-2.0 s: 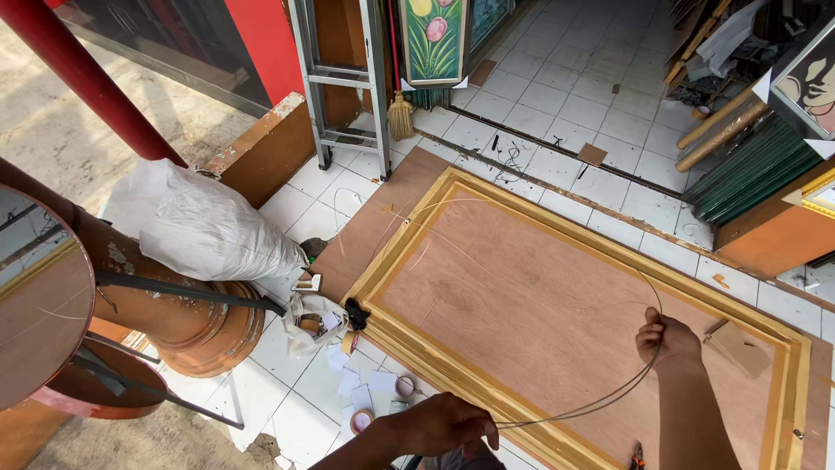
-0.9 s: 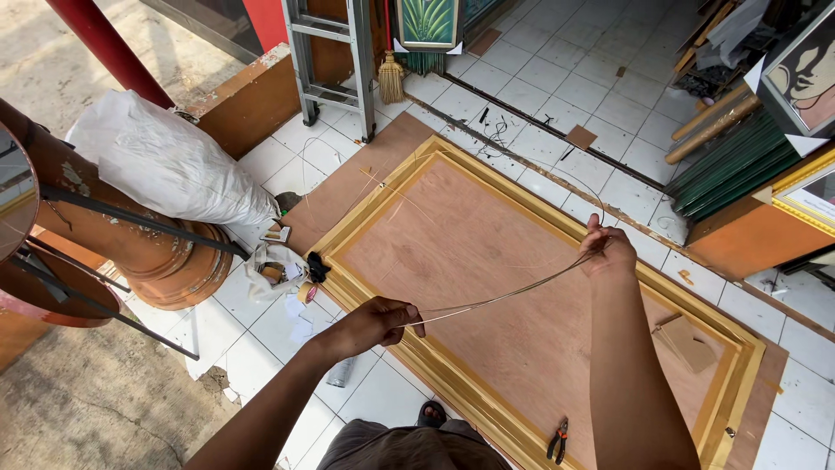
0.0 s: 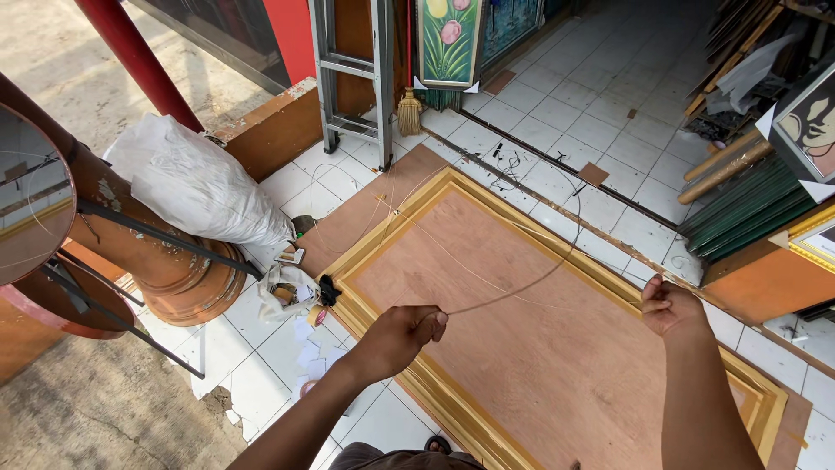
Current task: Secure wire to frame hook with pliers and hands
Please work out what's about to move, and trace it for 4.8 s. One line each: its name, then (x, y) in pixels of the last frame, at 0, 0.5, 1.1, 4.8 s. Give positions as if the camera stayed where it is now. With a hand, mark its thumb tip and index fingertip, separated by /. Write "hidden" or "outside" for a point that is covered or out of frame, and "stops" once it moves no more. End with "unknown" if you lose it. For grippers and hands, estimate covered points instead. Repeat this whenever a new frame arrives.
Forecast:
thin metal wire: (548, 274) (551, 304) (521, 329) (435, 271)
left hand: (440, 314)/(430, 342) (474, 324)/(482, 341) (465, 314)/(437, 345) (316, 263)/(322, 270)
right hand: (652, 283)/(657, 276) (613, 268)/(620, 264) (604, 281)/(602, 270) (523, 303)/(529, 314)

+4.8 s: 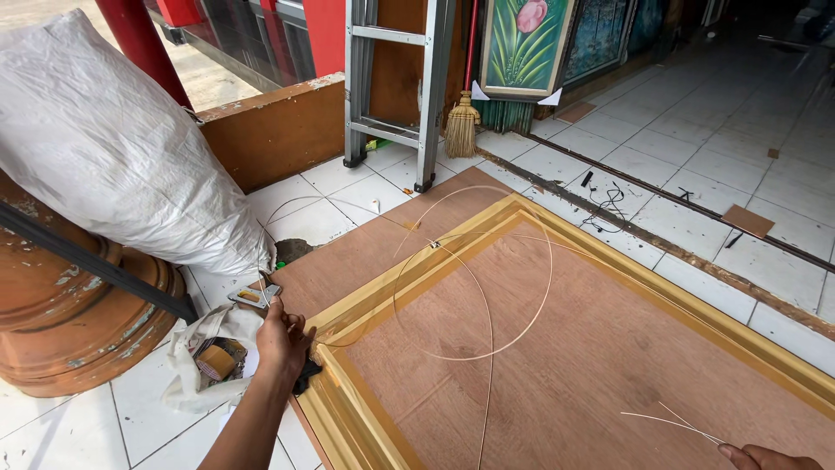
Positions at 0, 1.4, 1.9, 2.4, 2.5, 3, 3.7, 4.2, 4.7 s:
thin metal wire: (502, 347) (596, 288) (631, 313) (645, 322) (546, 399) (637, 434) (656, 436) (748, 412) (601, 419)
left hand: (276, 298)/(284, 314) (299, 415)/(267, 401) (386, 363)/(447, 354) (454, 458)/(458, 419) (486, 456)/(491, 415) (449, 225)/(442, 243) (389, 355)/(357, 319) (782, 378)/(712, 435) (462, 346)/(453, 356)
right hand: (722, 446)/outside (590, 322)/(597, 327) (621, 353)/(630, 375) (634, 374)/(638, 382) (639, 368)/(654, 383) (822, 385)/(811, 388) (829, 382)/outside (792, 353)/(829, 353) outside

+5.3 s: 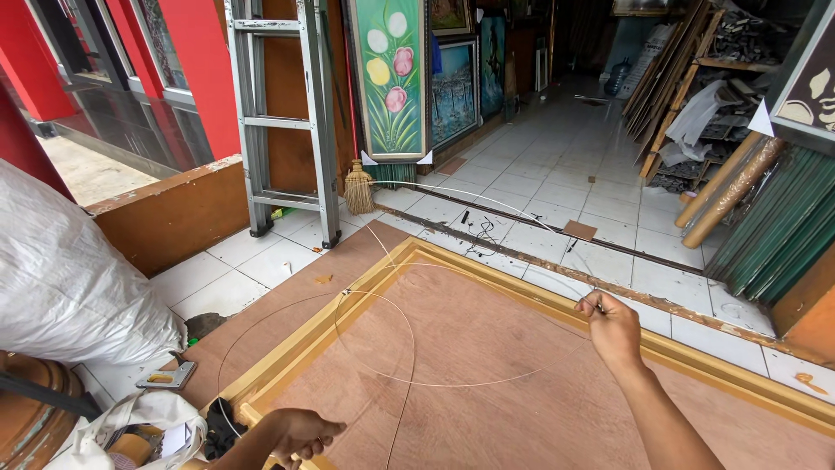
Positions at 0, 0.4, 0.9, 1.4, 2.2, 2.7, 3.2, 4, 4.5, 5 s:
thin metal wire: (450, 385) (509, 378) (476, 391) (495, 407) (460, 454) (427, 458) (451, 334) (418, 469) (509, 414) (459, 147)
left hand: (348, 428)/(325, 443) (474, 361)/(479, 378) (274, 293)/(272, 282) (92, 335)/(95, 368) (315, 401)/(318, 397) (449, 354)/(450, 359) (497, 383)/(491, 380) (362, 335)/(359, 344) (371, 341)/(362, 363) (249, 51)/(216, 70)
right hand: (590, 311)/(580, 312) (629, 331)/(624, 331) (646, 375)/(638, 378) (654, 389)/(650, 382) (559, 375)/(567, 366) (523, 384)/(532, 377) (488, 389)/(484, 366) (572, 394)/(571, 389) (624, 378)/(624, 397) outside

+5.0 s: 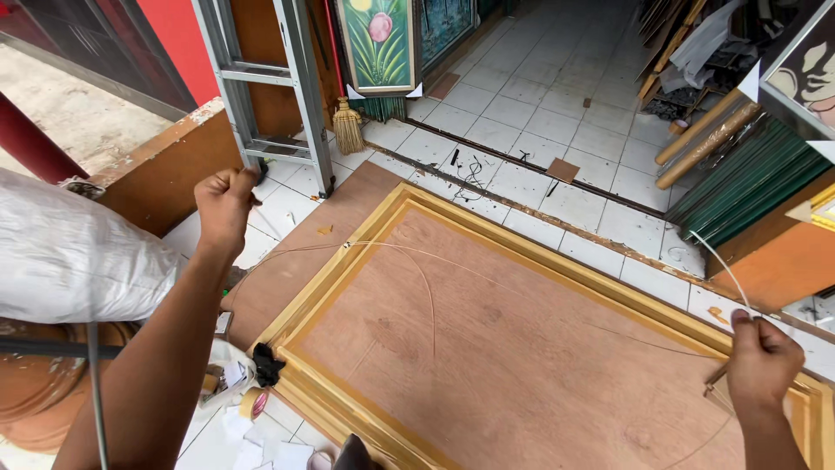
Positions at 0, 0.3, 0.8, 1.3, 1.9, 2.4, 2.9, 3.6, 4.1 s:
thin metal wire: (431, 257) (456, 219) (423, 333) outside outside outside outside outside outside
left hand: (253, 169)/(233, 203) (302, 105)/(237, 137) outside/(201, 430) outside outside outside outside outside outside
right hand: (740, 311)/(748, 353) (701, 237)/(743, 287) (827, 290)/outside outside outside outside outside outside outside

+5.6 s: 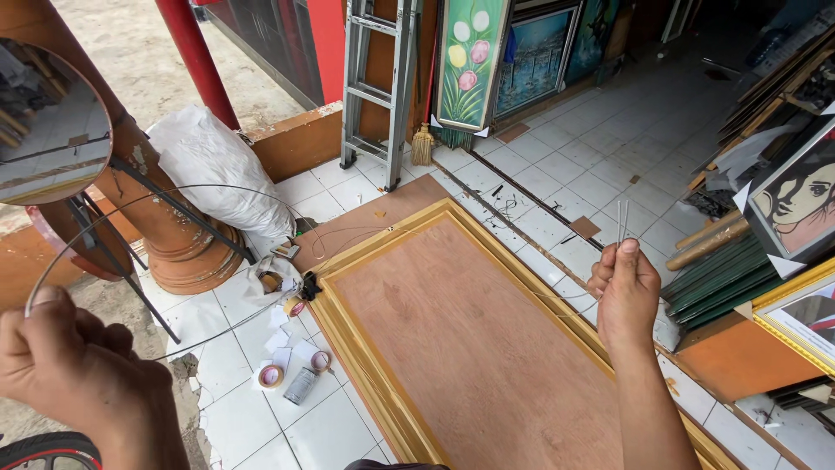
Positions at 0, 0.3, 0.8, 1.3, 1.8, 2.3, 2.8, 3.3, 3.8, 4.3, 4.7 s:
thin metal wire: (235, 189) (274, 365) (293, 371) (223, 361) (315, 360) (303, 383) (191, 428) (334, 241) (408, 276) (454, 274) (557, 267)
left hand: (56, 297)/(66, 349) (172, 296)/(172, 355) (167, 301)/(226, 278) (61, 337)/(113, 286) (258, 330)/(247, 372) (302, 363)/(306, 339) (37, 385)/(24, 469) (290, 304)/(329, 328) (434, 325)/(439, 340) (437, 292)/(455, 300) (537, 302)/(551, 316)
right hand: (631, 238)/(606, 264) (602, 230)/(583, 261) (509, 233)/(504, 264) (570, 206)/(550, 239) (522, 231)/(511, 263) (493, 256)/(485, 291) (626, 216)/(600, 249) (467, 280)/(464, 303) (429, 291)/(409, 311) (450, 309)/(439, 286) (527, 298)/(587, 265)

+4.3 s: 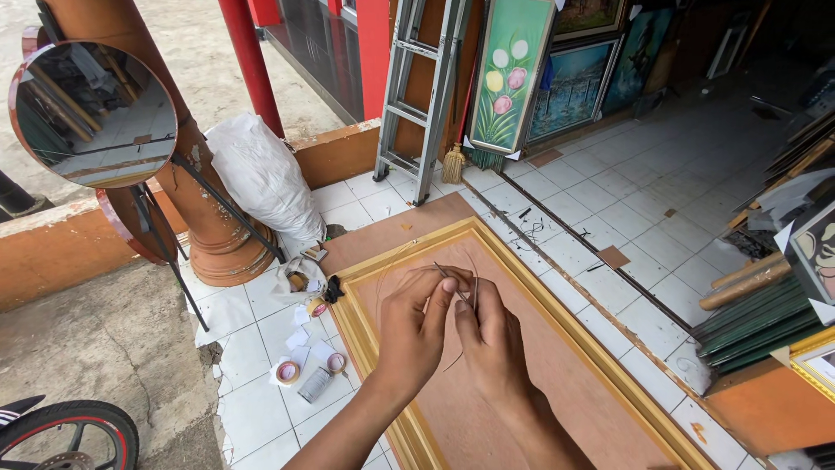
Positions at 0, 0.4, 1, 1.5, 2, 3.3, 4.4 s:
thin metal wire: (470, 268) (566, 268) (547, 312) (556, 374) (502, 430) (460, 385) (461, 327)
left hand: (451, 277)/(468, 289) (541, 291)/(555, 308) (547, 357)/(584, 407) (505, 333)/(505, 329) (495, 407)/(492, 408) (459, 381)/(463, 380) (443, 386)/(463, 401)
right hand: (463, 302)/(455, 280) (537, 299)/(598, 272) (620, 329)/(597, 317) outside outside unknown

